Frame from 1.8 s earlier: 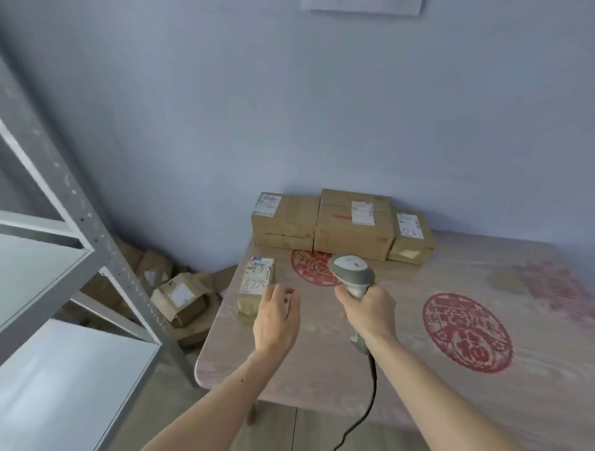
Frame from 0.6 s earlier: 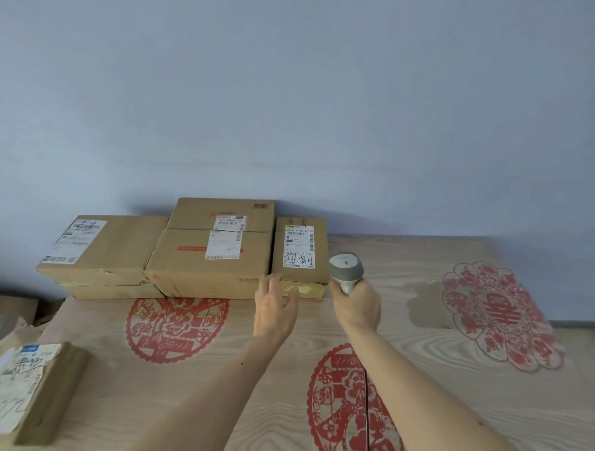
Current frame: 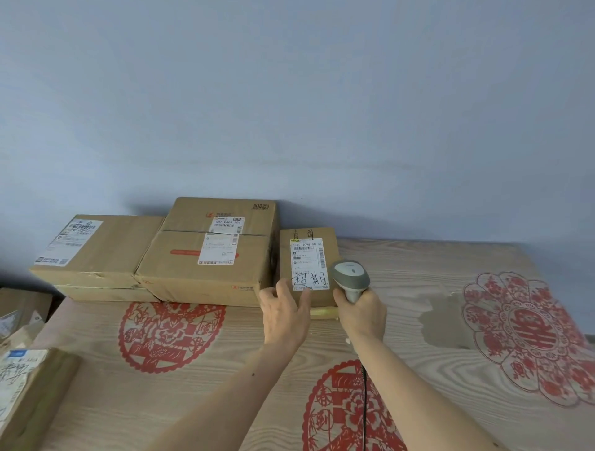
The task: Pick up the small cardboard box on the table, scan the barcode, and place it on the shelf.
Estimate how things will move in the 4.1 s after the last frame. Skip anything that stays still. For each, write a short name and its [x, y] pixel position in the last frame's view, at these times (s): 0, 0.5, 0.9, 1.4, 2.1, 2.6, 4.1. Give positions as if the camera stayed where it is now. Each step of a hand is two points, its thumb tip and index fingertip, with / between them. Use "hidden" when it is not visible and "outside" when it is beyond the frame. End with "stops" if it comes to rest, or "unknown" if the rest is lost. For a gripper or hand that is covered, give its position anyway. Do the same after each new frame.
gray handheld barcode scanner: [351, 281] [362, 287] [380, 279] [314, 307] outside outside outside
small cardboard box with white label: [310, 270] [318, 279] [317, 264] [237, 271] [48, 377] outside outside
left hand: [307, 288]/[288, 280] [304, 293]/[296, 295] [305, 288]/[290, 286] [199, 304]/[187, 283] outside outside outside
right hand: [337, 288]/[344, 297] [344, 297]/[353, 306] [356, 295]/[369, 302] [281, 337]/[299, 352] outside outside outside

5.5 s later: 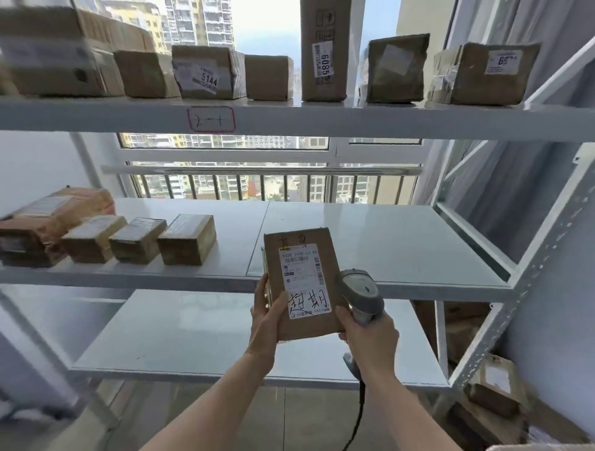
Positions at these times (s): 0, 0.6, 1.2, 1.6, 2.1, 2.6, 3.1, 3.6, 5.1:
gray handheld barcode scanner: [361, 297] [284, 231] [267, 222] [266, 223] [266, 223] [267, 227] [300, 249] [425, 331] outside
small cardboard box with white label: [303, 284] [250, 242] [241, 235] [240, 235] [241, 235] [242, 235] [242, 235] [242, 235] hidden
left hand: [293, 292]/[274, 272] [238, 242]/[239, 242] [227, 226]/[227, 231] [224, 225]/[225, 232] [218, 226]/[212, 231] [221, 232]/[207, 247] [257, 267]/[257, 269] [372, 324]/[371, 324] outside
right hand: [338, 309]/[349, 311] [270, 241]/[278, 242] [255, 231]/[263, 231] [253, 232]/[260, 234] [253, 231]/[261, 234] [253, 232]/[259, 236] [287, 255]/[291, 262] [403, 327]/[406, 337] outside

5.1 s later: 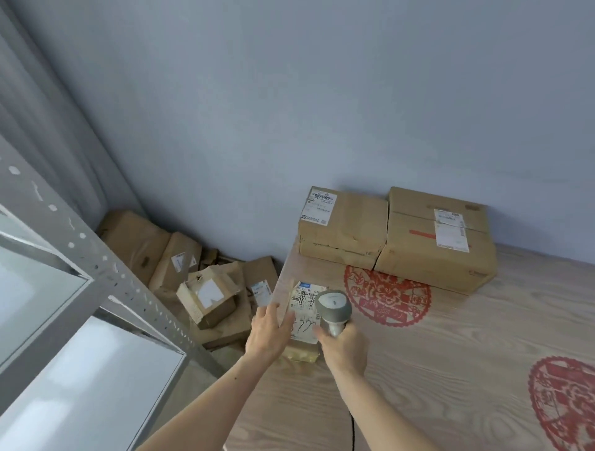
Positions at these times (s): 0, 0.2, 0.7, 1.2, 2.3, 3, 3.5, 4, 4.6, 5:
gray handheld barcode scanner: [334, 312] [331, 311] [331, 313] [348, 324] [337, 424] outside outside outside outside hidden
small narrow taped box marked 8772: [304, 320] [304, 319] [307, 321] [319, 337] [296, 432] [261, 442] outside outside hidden hidden
left hand: [291, 308]/[278, 303] [291, 308]/[285, 309] [296, 307]/[300, 314] [310, 319]/[308, 313] [278, 424]/[240, 369] [243, 434]/[208, 377] [231, 443]/[192, 389] outside unknown
right hand: [313, 325]/[326, 328] [315, 321]/[324, 327] [316, 325]/[326, 333] [330, 342]/[342, 348] outside outside outside outside outside unknown

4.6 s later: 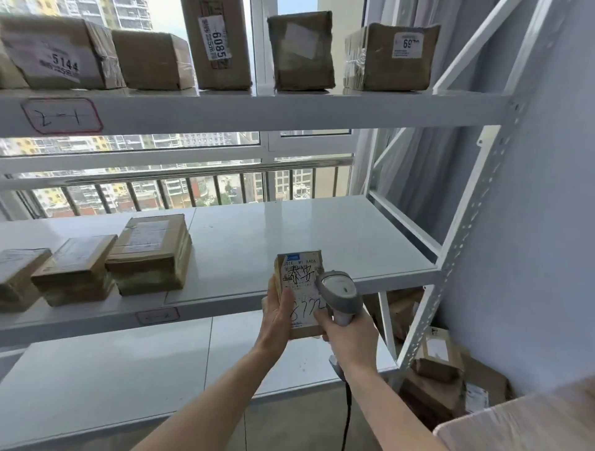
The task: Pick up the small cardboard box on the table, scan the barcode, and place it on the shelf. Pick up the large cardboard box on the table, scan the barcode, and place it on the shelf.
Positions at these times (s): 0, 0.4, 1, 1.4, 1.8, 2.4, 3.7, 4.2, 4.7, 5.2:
gray handheld barcode scanner: [339, 297] [264, 261] [238, 231] [229, 234] [228, 235] [250, 238] outside outside outside outside
small narrow taped box marked 8772: [300, 293] [229, 258] [209, 243] [202, 245] [202, 244] [201, 245] hidden hidden hidden hidden
left hand: [292, 282]/[282, 267] [222, 249]/[215, 253] [206, 249]/[201, 250] [197, 251]/[189, 249] [196, 252]/[189, 253] [226, 281]/[219, 272] [593, 366]/[582, 355] outside outside outside
right hand: [316, 311]/[329, 306] [247, 273]/[257, 276] [223, 244]/[234, 243] [214, 247]/[225, 248] [213, 247]/[224, 248] [239, 247]/[246, 253] outside outside outside outside

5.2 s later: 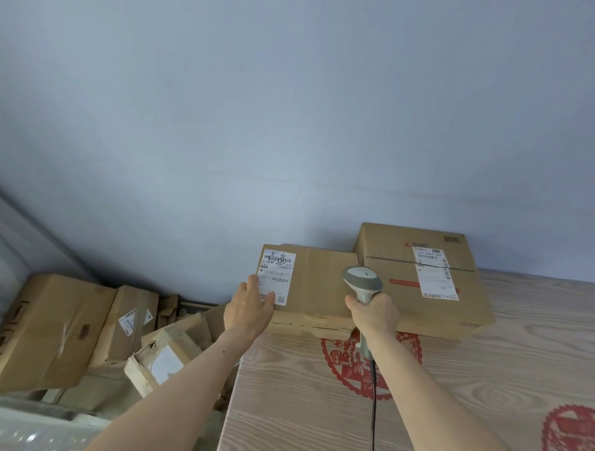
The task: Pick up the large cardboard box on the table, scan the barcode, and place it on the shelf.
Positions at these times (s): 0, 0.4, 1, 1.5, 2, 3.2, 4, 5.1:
gray handheld barcode scanner: [363, 285] [362, 333] [327, 368] [303, 373] [311, 386] outside outside outside
wide cardboard box with label at one end: [308, 289] [298, 342] [291, 374] [294, 369] [300, 376] outside outside outside
left hand: [270, 291]/[256, 281] [254, 353]/[237, 344] [250, 367]/[229, 354] [255, 362]/[259, 357] [253, 371]/[256, 358] outside outside unknown
right hand: [349, 295]/[358, 303] [345, 347]/[354, 357] [314, 389]/[323, 393] [290, 393]/[299, 390] [299, 407]/[306, 390] outside outside outside

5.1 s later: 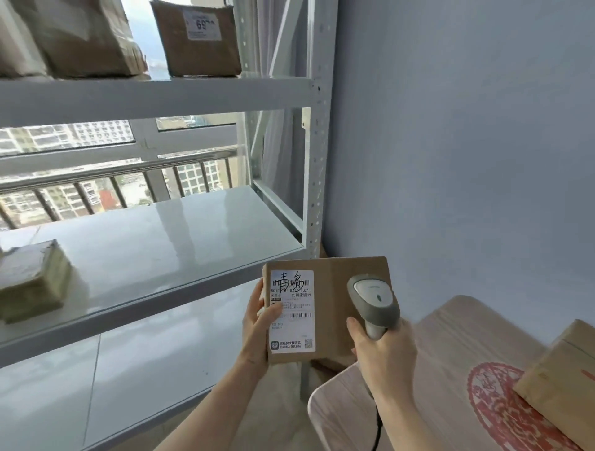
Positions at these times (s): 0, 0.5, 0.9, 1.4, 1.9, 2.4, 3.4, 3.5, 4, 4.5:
gray handheld barcode scanner: [374, 306] [275, 261] [214, 222] [179, 203] [165, 204] [176, 204] [456, 332] [509, 356] outside outside
wide cardboard box with label at one end: [327, 310] [204, 264] [141, 236] [117, 230] [109, 236] [112, 235] hidden hidden hidden hidden
left hand: [285, 307]/[275, 280] [158, 274]/[158, 255] [94, 237]/[104, 242] [69, 231]/[82, 229] [59, 235]/[69, 234] [58, 199]/[47, 189] [400, 284]/[407, 280] [439, 301]/[444, 297] [594, 374]/outside outside/[590, 341]
right hand: [347, 320]/[365, 317] [256, 271]/[269, 271] [192, 236]/[204, 241] [162, 217]/[173, 222] [152, 219]/[160, 219] [161, 216]/[170, 217] [426, 333]/[425, 342] [474, 355]/[474, 365] outside outside

